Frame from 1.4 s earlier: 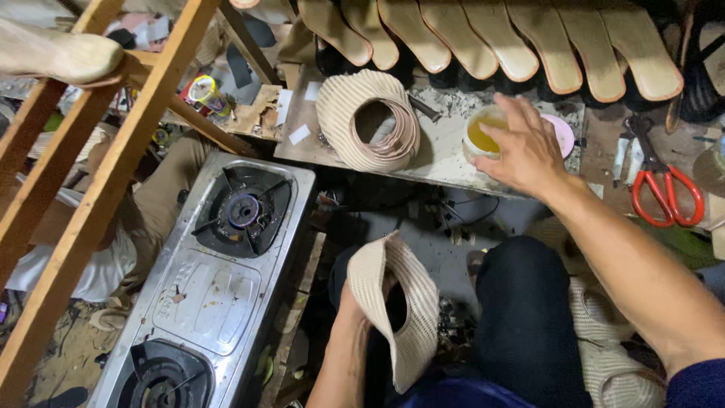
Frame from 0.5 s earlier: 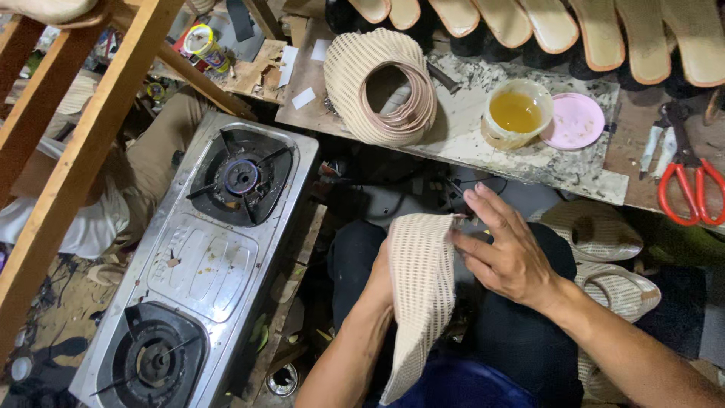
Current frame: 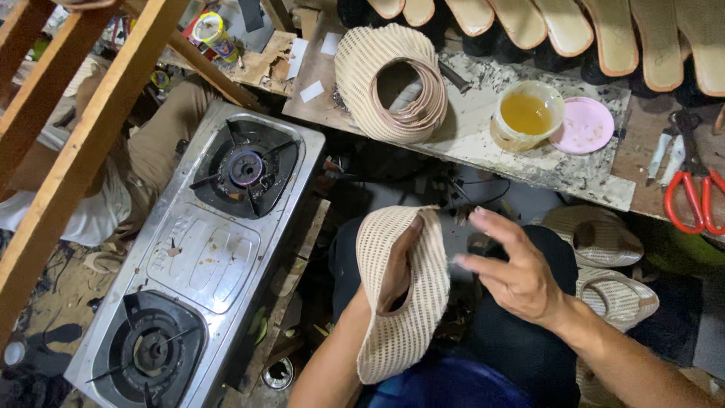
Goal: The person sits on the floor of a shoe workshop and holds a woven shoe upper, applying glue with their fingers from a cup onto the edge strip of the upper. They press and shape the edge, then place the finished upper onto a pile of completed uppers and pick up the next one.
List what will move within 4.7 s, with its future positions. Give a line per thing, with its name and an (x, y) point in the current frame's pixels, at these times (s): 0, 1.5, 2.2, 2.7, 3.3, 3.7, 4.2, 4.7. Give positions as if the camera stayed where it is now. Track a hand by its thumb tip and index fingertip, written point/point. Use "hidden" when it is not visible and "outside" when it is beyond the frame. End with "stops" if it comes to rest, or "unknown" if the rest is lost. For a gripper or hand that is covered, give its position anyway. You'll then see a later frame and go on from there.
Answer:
left hand: (417, 222)/(436, 221) (414, 227)/(433, 231) (409, 243)/(420, 242) (427, 242)/(443, 240) (414, 241)/(427, 238) (400, 230)/(412, 230) (418, 255)/(433, 258) (423, 256)/(439, 255)
right hand: (475, 269)/(458, 254) (461, 278)/(457, 241) (507, 143)/(524, 122) (471, 265)/(454, 243) (474, 271)/(450, 260) (464, 269)/(456, 246) (490, 147)/(507, 111) (478, 251)/(470, 229)

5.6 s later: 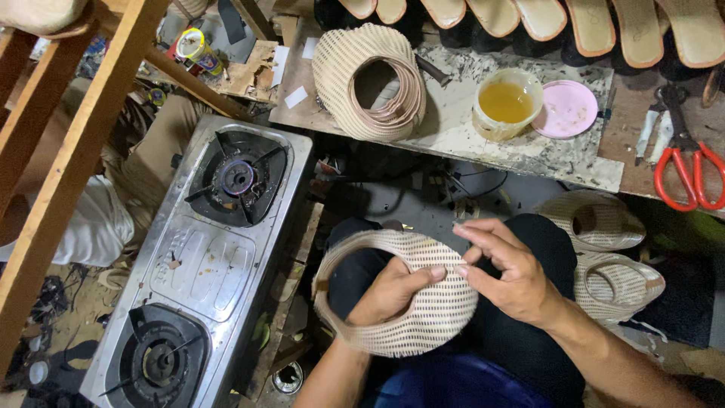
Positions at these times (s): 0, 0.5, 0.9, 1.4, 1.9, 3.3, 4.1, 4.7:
beige woven shoe upper: (417, 304) (413, 316) (407, 318) (415, 309) (409, 312) (423, 293) (425, 298) (423, 300)
left hand: (439, 272)/(453, 258) (429, 273)/(445, 262) (421, 266)/(428, 263) (419, 265)/(433, 265) (411, 262)/(425, 248) (407, 241)/(418, 237) (413, 260)/(422, 238) (413, 261)/(425, 242)
right hand: (464, 271)/(455, 234) (475, 260)/(450, 246) (463, 254)/(450, 223) (473, 138)/(488, 107) (474, 230)/(466, 213) (456, 188)/(456, 164) (465, 239)/(442, 219) (463, 239)/(442, 224)

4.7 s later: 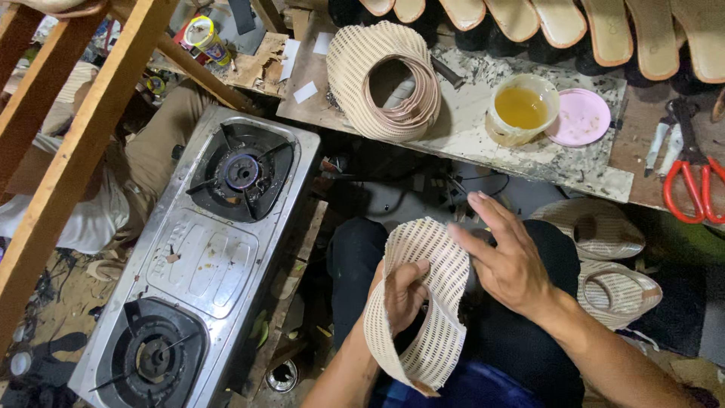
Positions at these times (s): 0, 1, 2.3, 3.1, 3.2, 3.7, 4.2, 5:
beige woven shoe upper: (433, 304) (431, 290) (425, 287) (423, 284) (426, 285) stops
left hand: (424, 264)/(435, 245) (428, 252)/(431, 244) (418, 252)/(425, 239) (423, 251)/(427, 246) (423, 252)/(426, 242) (433, 256)/(437, 247) (434, 254)/(437, 246) (440, 254)/(446, 266)
right hand: (474, 244)/(455, 227) (502, 148)/(515, 120) (471, 264)/(456, 252) (480, 202)/(481, 185) (462, 258)/(451, 232) (482, 258)/(460, 245) (457, 273)/(452, 230) (501, 149)/(518, 109)

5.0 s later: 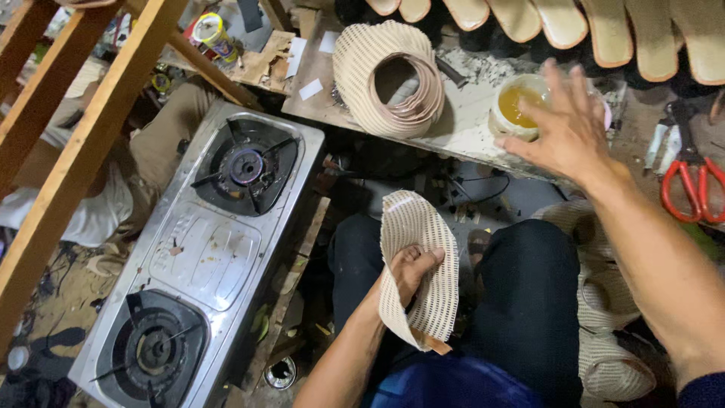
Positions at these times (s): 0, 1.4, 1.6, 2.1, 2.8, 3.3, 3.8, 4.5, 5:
beige woven shoe upper: (431, 277) (435, 256) (442, 262) (428, 237) (438, 269) (414, 276) (424, 248) (417, 247) (416, 254)
left hand: (442, 249)/(447, 261) (441, 225)/(453, 233) (459, 243)/(468, 248) (448, 251)/(461, 255) (446, 244)/(450, 236) (426, 252)/(428, 246) (427, 236)/(439, 240) (429, 231)/(431, 216) (428, 240)/(434, 237)
right hand: (502, 147)/(519, 109) (486, 267)/(480, 246) (476, 262)/(475, 234) (486, 269)/(464, 252) (458, 265)/(469, 210) (513, 143)/(528, 120) (477, 236)/(468, 216) (477, 268)/(452, 267) (518, 199)/(503, 181)

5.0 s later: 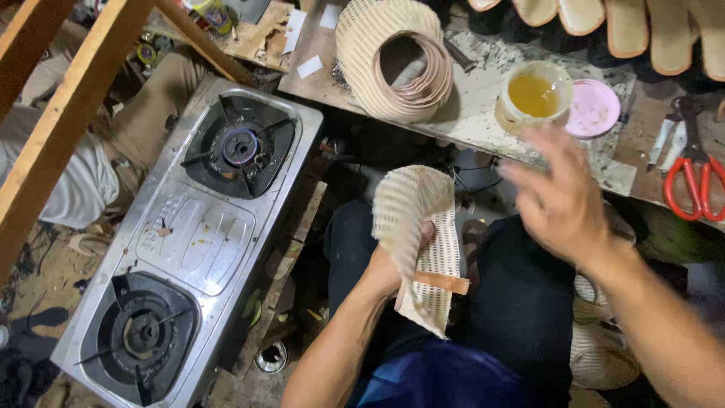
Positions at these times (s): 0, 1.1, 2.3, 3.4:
beige woven shoe upper: (417, 243) (413, 231) outside outside
left hand: (430, 228)/(435, 225) (435, 217)/(441, 200) outside (520, 307)/(520, 288)
right hand: (524, 190)/(510, 170) (477, 268)/(462, 258) outside outside

